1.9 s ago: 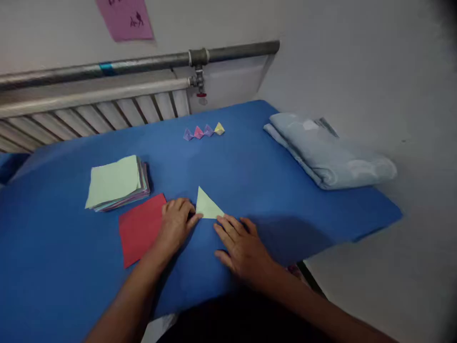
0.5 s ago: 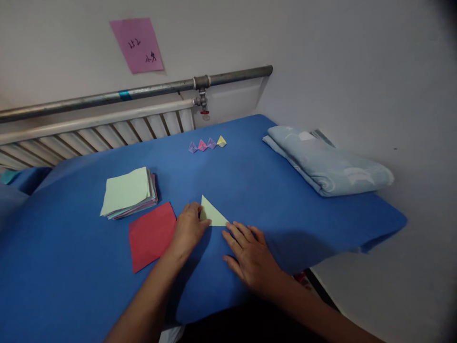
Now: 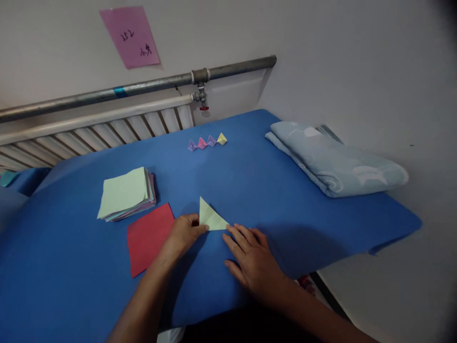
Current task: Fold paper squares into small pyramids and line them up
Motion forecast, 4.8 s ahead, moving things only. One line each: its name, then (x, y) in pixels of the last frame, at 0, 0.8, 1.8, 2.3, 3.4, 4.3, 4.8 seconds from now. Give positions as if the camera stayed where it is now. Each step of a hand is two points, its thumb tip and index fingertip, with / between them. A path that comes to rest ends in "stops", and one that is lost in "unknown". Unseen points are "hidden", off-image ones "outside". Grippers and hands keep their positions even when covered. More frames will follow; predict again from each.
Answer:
light green folded paper: (210, 218) (199, 193) (205, 204) (209, 204) (208, 197) (202, 200) (204, 197)
left hand: (209, 225)/(206, 229) (200, 197)/(205, 195) (202, 205)/(207, 204) (202, 206)/(200, 211) (208, 196)/(200, 187) (199, 195)/(197, 190) (193, 191)/(197, 188)
right hand: (226, 257)/(222, 238) (205, 191)/(199, 180) (201, 191)/(196, 190) (210, 198)/(202, 193) (210, 190)/(214, 192) (209, 192)/(197, 191) (212, 191)/(202, 191)

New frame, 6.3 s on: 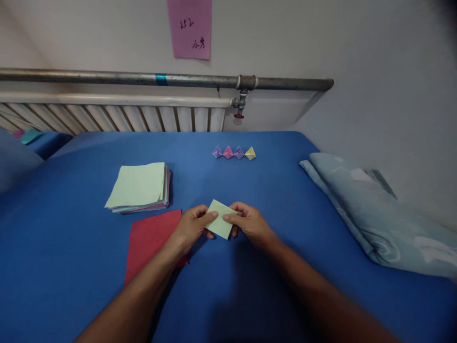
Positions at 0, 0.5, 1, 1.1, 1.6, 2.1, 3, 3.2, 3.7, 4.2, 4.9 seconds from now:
light green folded paper: (221, 219) (216, 227) stops
left hand: (223, 211)/(217, 219) (209, 217)/(208, 218) (207, 224)/(213, 228) (206, 226)/(214, 230) (204, 238)/(212, 229) (204, 233)/(209, 231) (202, 223)/(199, 228) (201, 222)/(199, 228) (200, 222)/(197, 225) (202, 234)/(212, 227) (206, 238)/(213, 225)
right hand: (222, 216)/(225, 215) (224, 222)/(221, 226) (228, 226)/(220, 227) (229, 226)/(225, 229) (226, 237)/(218, 230) (228, 233)/(220, 230) (225, 222)/(228, 229) (225, 222)/(229, 228) (224, 222)/(229, 227) (225, 222)/(231, 225) (229, 226)/(220, 224)

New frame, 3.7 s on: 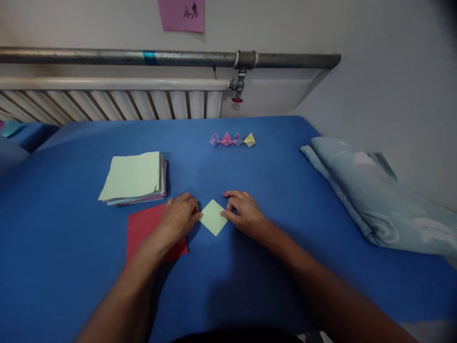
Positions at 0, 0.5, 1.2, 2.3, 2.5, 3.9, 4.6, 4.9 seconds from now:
left hand: (199, 212)/(196, 214) (201, 224)/(212, 216) (205, 227)/(212, 214) (209, 230)/(211, 215) (209, 227)/(211, 216) (207, 222)/(211, 218) (212, 219)/(215, 216) (214, 218)/(215, 217)
right hand: (223, 211)/(229, 215) (225, 211)/(231, 213) (229, 215)/(219, 213) (222, 213)/(220, 217) (226, 214)/(219, 217) (222, 223)/(218, 223) (233, 218)/(225, 215) (231, 217)/(225, 217)

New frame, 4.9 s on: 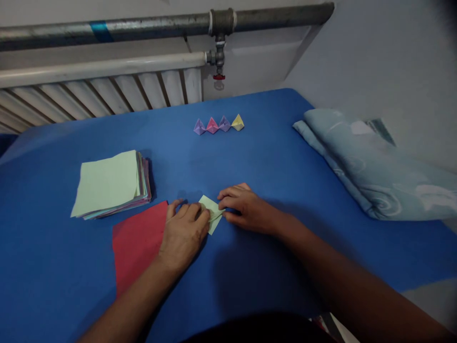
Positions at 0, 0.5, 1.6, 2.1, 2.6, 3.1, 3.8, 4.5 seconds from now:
light green folded paper: (211, 214) (211, 214) (212, 214) (211, 214) (212, 215) (211, 215) (209, 215) (212, 196)
left hand: (207, 216)/(209, 214) (206, 213)/(208, 213) (206, 207)/(206, 210) (207, 207)/(204, 210) (206, 206)/(208, 203) (207, 207)/(206, 201) (204, 206)/(214, 199) (211, 196)/(199, 201)
right hand: (225, 212)/(219, 213) (223, 208)/(223, 213) (222, 206)/(225, 211) (222, 205)/(225, 211) (217, 208)/(225, 211) (224, 206)/(224, 206) (226, 204)/(223, 201) (218, 204)/(214, 203)

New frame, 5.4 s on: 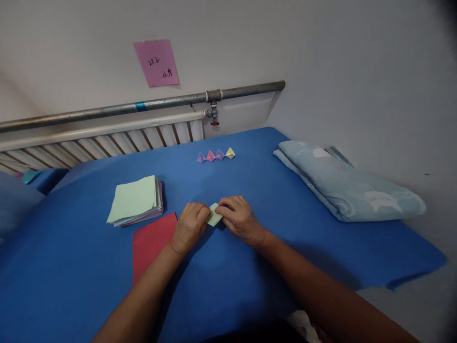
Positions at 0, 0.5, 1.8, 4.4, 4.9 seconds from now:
left hand: (206, 212)/(209, 217) (205, 228)/(212, 223) (205, 219)/(203, 224) unknown
right hand: (221, 212)/(214, 213) (225, 229)/(218, 225) (224, 217)/(227, 221) unknown

